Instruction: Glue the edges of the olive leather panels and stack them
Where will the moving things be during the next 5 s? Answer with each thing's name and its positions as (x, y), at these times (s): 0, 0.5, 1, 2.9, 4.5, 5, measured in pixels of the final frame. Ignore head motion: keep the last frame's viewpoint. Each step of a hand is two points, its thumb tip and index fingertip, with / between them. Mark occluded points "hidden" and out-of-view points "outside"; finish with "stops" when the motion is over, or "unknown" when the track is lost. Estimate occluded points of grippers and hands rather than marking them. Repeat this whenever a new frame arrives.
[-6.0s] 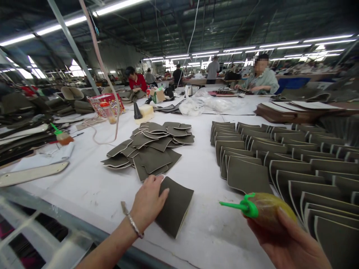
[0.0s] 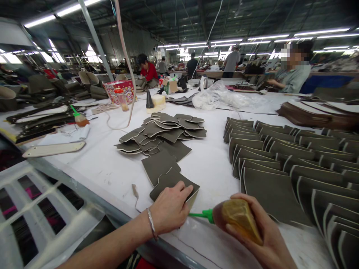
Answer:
amber glue bottle with green nozzle: (236, 218) (235, 223) (233, 225) hidden hidden hidden
olive leather panel: (174, 190) (174, 191) (174, 191) (282, 204) (271, 186) (271, 186)
olive leather panel: (160, 165) (160, 165) (160, 165) (160, 165) (170, 198) (180, 188)
left hand: (185, 202)/(194, 191) (184, 203)/(193, 189) (185, 202)/(194, 190) (256, 212)/(250, 207) (159, 222)/(173, 196) (180, 206)/(182, 192)
right hand: (230, 216)/(235, 197) (226, 225)/(234, 205) (226, 225)/(230, 205) unknown

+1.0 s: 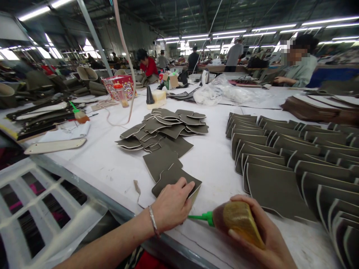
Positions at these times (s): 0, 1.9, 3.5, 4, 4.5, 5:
amber glue bottle with green nozzle: (237, 221) hidden hidden hidden (289, 228) (233, 192)
olive leather panel: (176, 187) (289, 201) (276, 182) stops
olive leather panel: (162, 161) (162, 161) (172, 195) (182, 184) (176, 177) (173, 179)
left hand: (188, 198)/(196, 186) (260, 209)/(255, 203) (162, 217)/(175, 192) (182, 202)/(184, 189) (182, 188)/(185, 187) (185, 187)/(197, 179)

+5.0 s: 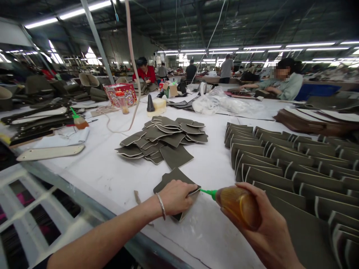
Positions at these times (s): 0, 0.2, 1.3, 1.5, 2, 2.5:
amber glue bottle with green nozzle: (237, 205) (235, 206) (238, 209) (232, 219) (230, 226) (235, 220)
right hand: (226, 209)/(236, 188) (225, 208)/(233, 187) (231, 211)/(238, 195) (227, 216)/(234, 198) (224, 224)/(230, 206) (226, 220)/(234, 203)

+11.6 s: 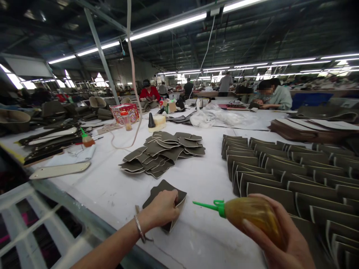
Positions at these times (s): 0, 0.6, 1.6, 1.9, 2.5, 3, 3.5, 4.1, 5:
amber glue bottle with green nozzle: hidden (208, 200) (210, 199) (210, 197) (212, 204) (209, 213) (211, 215) (212, 213) (213, 207)
left hand: (171, 208)/(176, 204) (171, 209)/(170, 207) stops

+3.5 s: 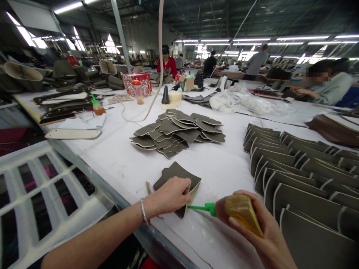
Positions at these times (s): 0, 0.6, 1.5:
amber glue bottle with green nozzle: (236, 213) (236, 210) (239, 204)
right hand: (230, 215)/(236, 197) (232, 209)/(239, 191) (233, 206)/(241, 188)

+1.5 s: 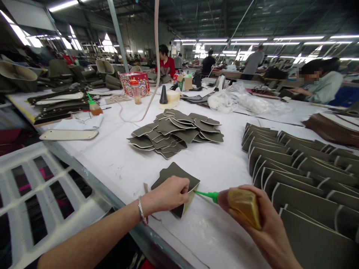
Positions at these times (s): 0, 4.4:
olive leather panel: (176, 187) (328, 208)
left hand: (182, 194)/(182, 196) (196, 221)/(208, 211)

